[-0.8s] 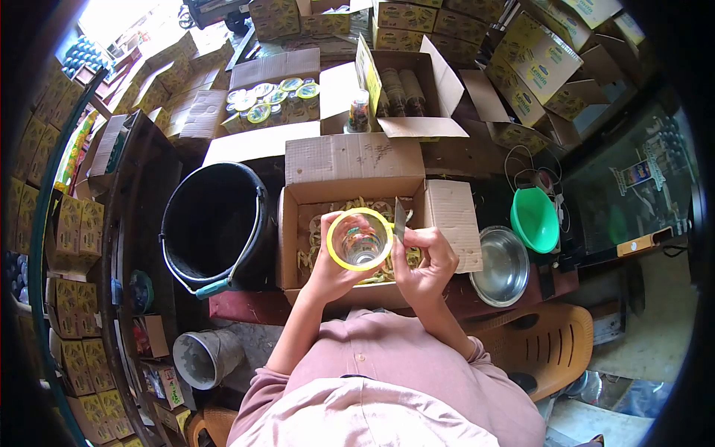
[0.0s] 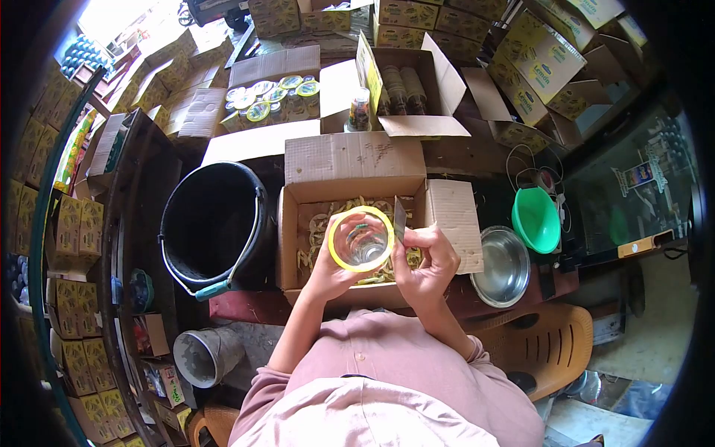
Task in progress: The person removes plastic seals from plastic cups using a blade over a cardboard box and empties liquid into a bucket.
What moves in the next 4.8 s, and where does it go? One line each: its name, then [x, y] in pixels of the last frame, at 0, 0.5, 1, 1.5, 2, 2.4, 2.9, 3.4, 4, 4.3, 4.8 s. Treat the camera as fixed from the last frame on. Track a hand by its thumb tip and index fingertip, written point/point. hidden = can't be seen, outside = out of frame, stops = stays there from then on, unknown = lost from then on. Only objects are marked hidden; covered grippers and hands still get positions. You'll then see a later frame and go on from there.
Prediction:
clear plastic cup with yellow rim: [361, 239] [363, 237] [367, 245] [359, 241] [363, 245] [358, 240] [363, 240] [369, 250] [368, 250] [367, 252] [374, 247]
left hand: [383, 268]/[361, 213] [383, 264]/[365, 215] [384, 270]/[373, 226] [375, 268]/[363, 219] [376, 274]/[369, 222] [373, 267]/[360, 216] [385, 266]/[367, 218] [383, 277]/[376, 227] [382, 275]/[366, 227] [382, 280]/[365, 229] [385, 273]/[371, 220]

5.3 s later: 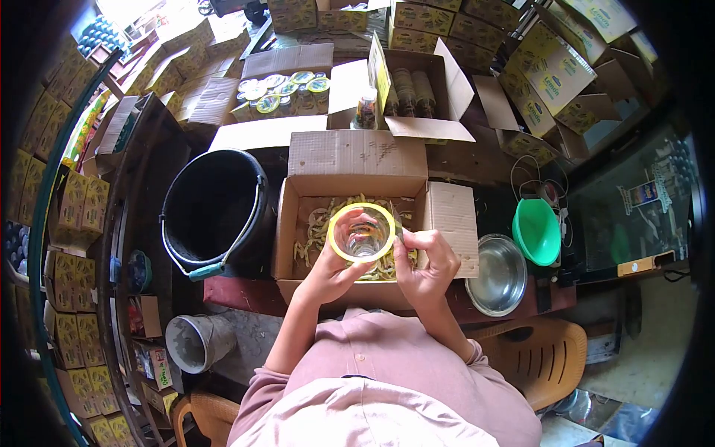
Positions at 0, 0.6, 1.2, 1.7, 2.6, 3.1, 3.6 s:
clear plastic cup with yellow rim: [362, 234] [371, 242] [362, 233] [361, 239] [370, 252] [338, 243] [321, 227]
small metal blade: [398, 222] [405, 216] [400, 232] [398, 227] [399, 223] [399, 240] [392, 236]
left hand: [372, 263]/[359, 211] [382, 276]/[372, 218] [379, 263]/[365, 212] [378, 271]/[369, 219] [377, 285]/[382, 231] [338, 268]/[349, 212] [315, 245]/[317, 196]
right hand: [398, 242]/[404, 237] [403, 237]/[410, 231] [398, 251]/[404, 247] [396, 245]/[401, 240] [400, 241]/[406, 236] [401, 243]/[394, 214] [392, 250]/[384, 233]

